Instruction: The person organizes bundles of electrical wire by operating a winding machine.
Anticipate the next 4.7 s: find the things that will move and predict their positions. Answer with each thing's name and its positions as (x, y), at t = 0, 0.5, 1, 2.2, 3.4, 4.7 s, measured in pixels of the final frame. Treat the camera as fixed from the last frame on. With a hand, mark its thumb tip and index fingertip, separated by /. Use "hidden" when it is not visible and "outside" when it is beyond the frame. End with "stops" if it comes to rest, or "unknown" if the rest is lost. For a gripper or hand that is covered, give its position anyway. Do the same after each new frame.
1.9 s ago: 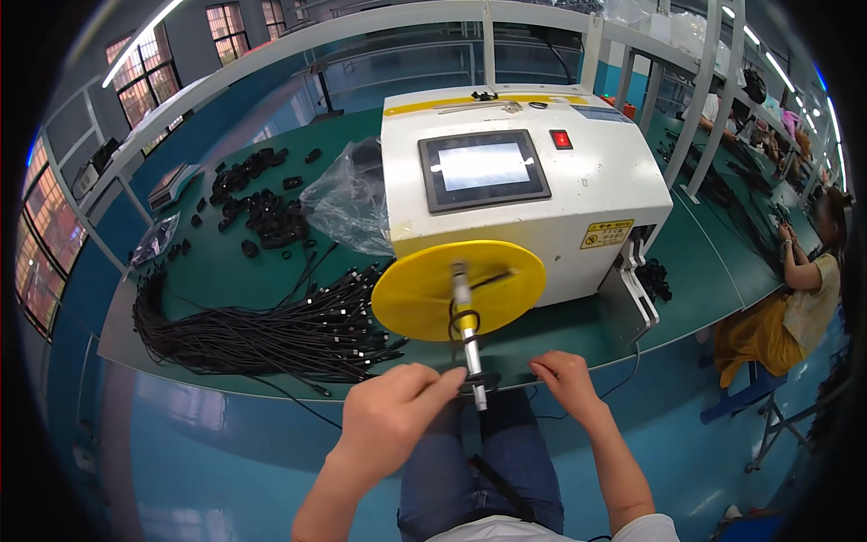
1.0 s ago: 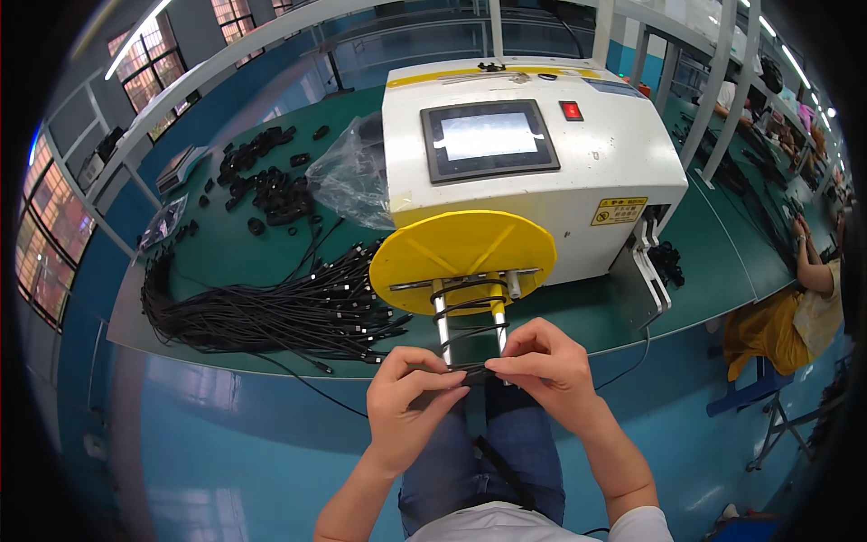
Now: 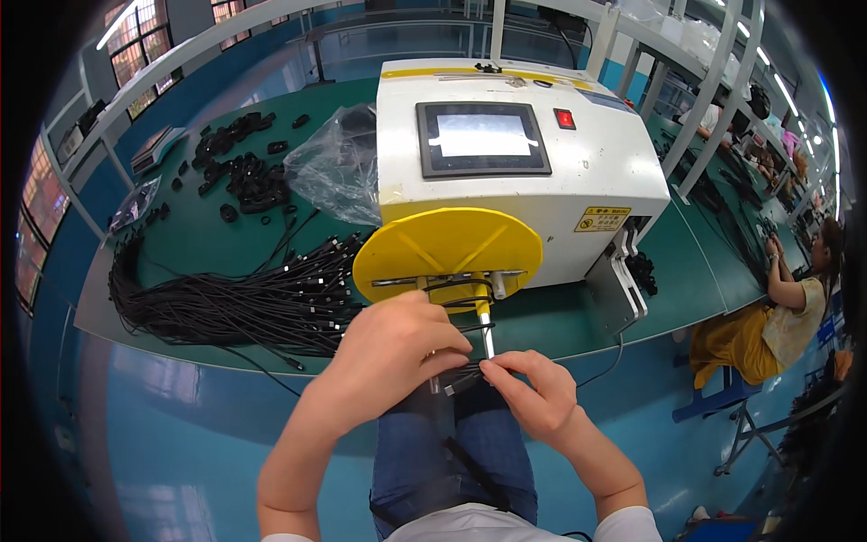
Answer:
left hand: (454, 358)/(461, 344) (459, 365)/(455, 358) (455, 355)/(447, 351) (444, 409)/(426, 359) (450, 354)/(451, 283) (453, 356)/(459, 324)
right hand: (495, 378)/(489, 366) (499, 381)/(493, 363) (502, 372)/(500, 359) (501, 375)/(477, 346) (476, 308)/(472, 292) (470, 346)/(470, 332)

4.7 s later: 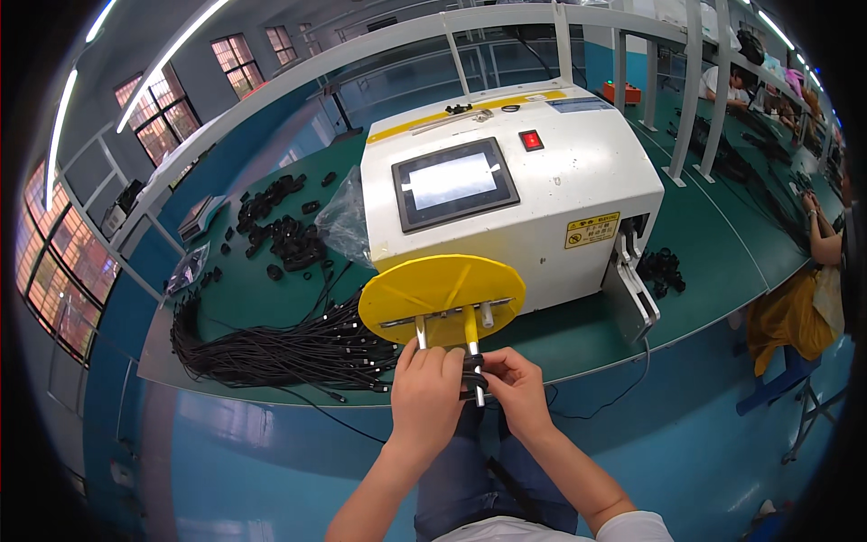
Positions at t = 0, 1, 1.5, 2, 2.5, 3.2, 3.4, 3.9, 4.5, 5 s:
black USB cable: (471, 374) (470, 461) (469, 456) (464, 454) (467, 462) (476, 501) (472, 492) (466, 482) (490, 469) (497, 467)
left hand: (460, 383)/(459, 354) (473, 454)/(468, 436) (496, 468)/(494, 460) (488, 469)/(479, 454) (489, 481)/(482, 470) (493, 513)/(494, 503) (493, 499)/(488, 492) (491, 490)/(475, 486) (515, 484)/(497, 479) (520, 473)/(507, 471)
right hand: (477, 372)/(476, 359) (489, 452)/(484, 427) (468, 455)/(448, 435) (484, 453)/(474, 440) (485, 469)/(477, 455) (471, 507)/(458, 495) (477, 491)/(465, 480) (477, 481)/(475, 488) (652, 375)/(643, 375) (684, 278)/(685, 276)

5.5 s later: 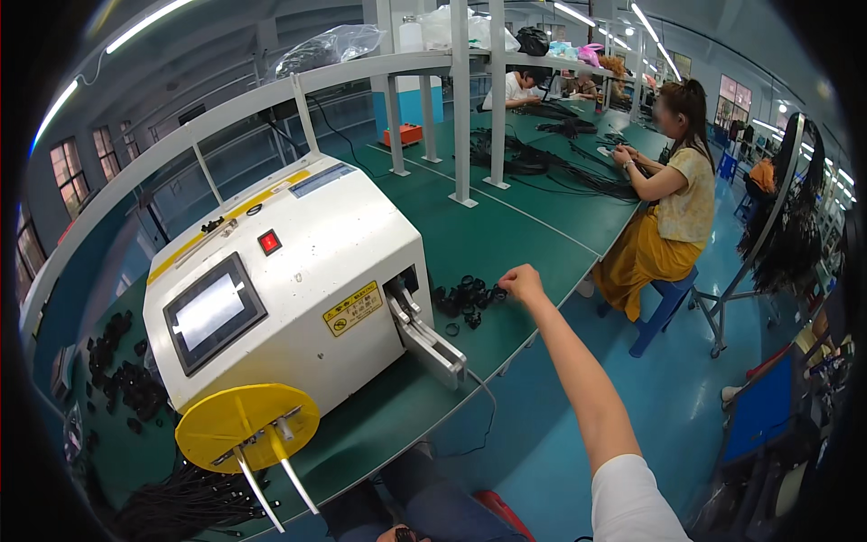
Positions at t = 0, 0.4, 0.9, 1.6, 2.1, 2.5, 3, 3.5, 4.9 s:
black USB cable: (404, 534) (405, 534) (401, 523) (363, 536) (378, 516) (364, 522) (341, 527) (348, 519) (347, 514)
small black band: (500, 289) (496, 290) (466, 370) (402, 508) (387, 506) (369, 530) hidden hidden hidden
left hand: (431, 537)/(419, 537) (431, 538)/(420, 534) (428, 526)/(420, 524) (395, 532)/(382, 532) (392, 523)/(381, 508) (371, 525)/(357, 510) (365, 529)/(344, 510) outside/(342, 509) (359, 526)/(339, 497)
right hand: (500, 286)/(501, 282) (497, 286)/(499, 286) (454, 455)/(449, 452) (397, 503)/(388, 500) (389, 498)/(383, 496) (377, 529)/(368, 525) (353, 536)/(340, 531) (361, 517)/(352, 513) (363, 516)/(361, 514)

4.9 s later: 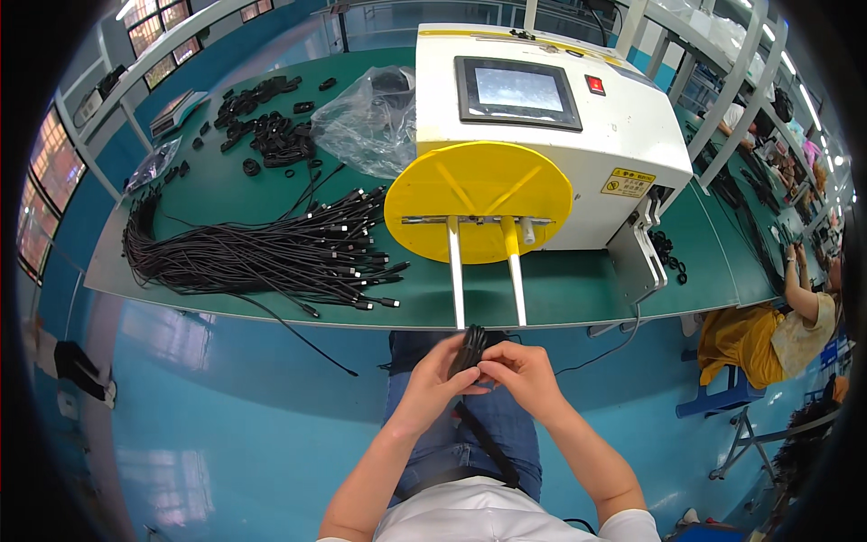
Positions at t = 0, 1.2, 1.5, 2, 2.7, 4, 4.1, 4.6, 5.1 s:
black USB cable: (470, 354) (456, 372) (448, 387) (447, 389) (450, 382) (380, 366) (345, 333) hidden hidden
left hand: (477, 372)/(472, 333) (435, 355)/(473, 357) (429, 351)/(466, 371) (427, 357)/(455, 371) (420, 351)/(460, 347) (360, 347)/(382, 334) (324, 318)/(344, 308) (320, 224)/(318, 210) (302, 271)/(302, 258)
right hand: (484, 365)/(482, 362) (475, 351)/(463, 327) (459, 375)/(445, 348) (451, 372)/(441, 362) (490, 348)/(481, 320) (481, 330)/(474, 319) (486, 322)/(479, 309) (487, 314)/(480, 303) (486, 313)/(479, 302)

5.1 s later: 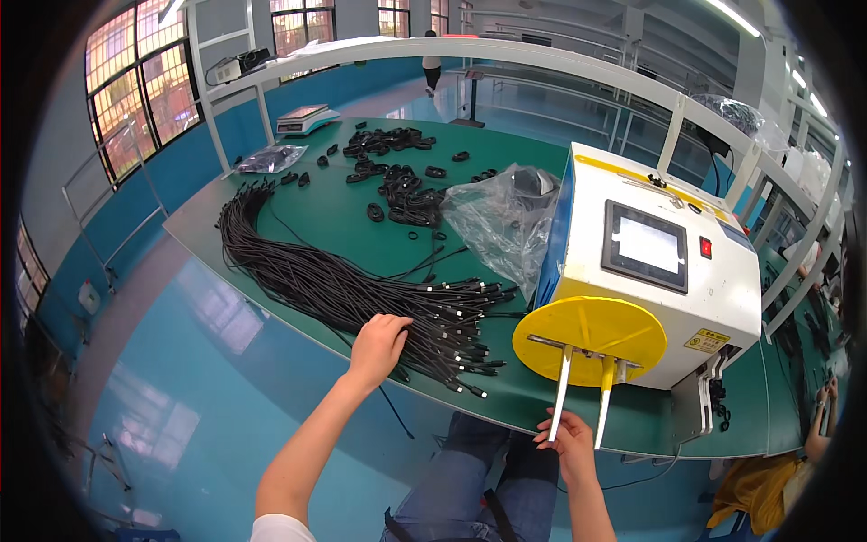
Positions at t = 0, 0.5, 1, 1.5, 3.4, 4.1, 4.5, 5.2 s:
black USB cable: hidden (397, 304) (530, 333) (571, 419) (404, 277) (358, 311) (377, 333) (578, 368)
left hand: (405, 334)/(410, 323) (408, 306)/(414, 299) (505, 327)/(516, 311) (608, 452)/(632, 440) (362, 147)/(371, 151) (247, 208)/(260, 182) (300, 235)/(302, 216) (588, 379)/(594, 370)
right hand: (554, 423)/(549, 411) (553, 422)/(548, 411) (563, 423)/(556, 417) (686, 479)/(696, 456) (783, 476)/(776, 479) (461, 450)/(453, 441) (463, 447)/(458, 434) (610, 411)/(617, 402)

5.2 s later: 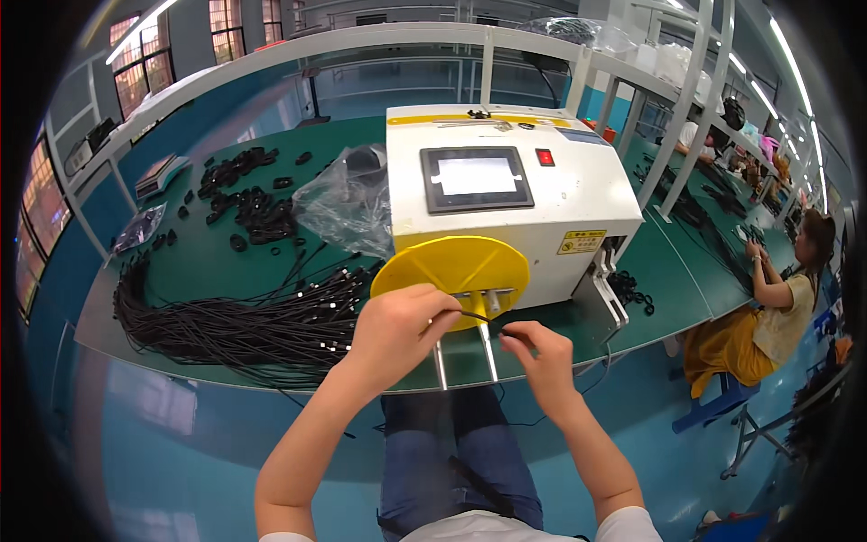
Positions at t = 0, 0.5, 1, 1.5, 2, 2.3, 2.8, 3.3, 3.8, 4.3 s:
black USB cable: (447, 313) (444, 290) (443, 289) (401, 321) (386, 319) (366, 328) (360, 331) (382, 322) (445, 327) (458, 321)
left hand: (454, 320)/(456, 310) (447, 293)/(441, 288) (438, 293)/(435, 288) (388, 328)/(386, 323) (376, 326)/(377, 317) (353, 336)/(357, 325) (348, 340)/(352, 328) (350, 339)/(354, 325) (389, 365)/(400, 345) (454, 375)/(475, 352)
right hand: (504, 340)/(506, 330) (493, 310)/(495, 306) (486, 310)/(491, 306) (488, 312)/(495, 310) (524, 332)/(529, 331) (520, 351)/(525, 350) (517, 356)/(520, 354) (516, 358)/(521, 357) (517, 362)/(521, 361) (515, 366)/(518, 366)

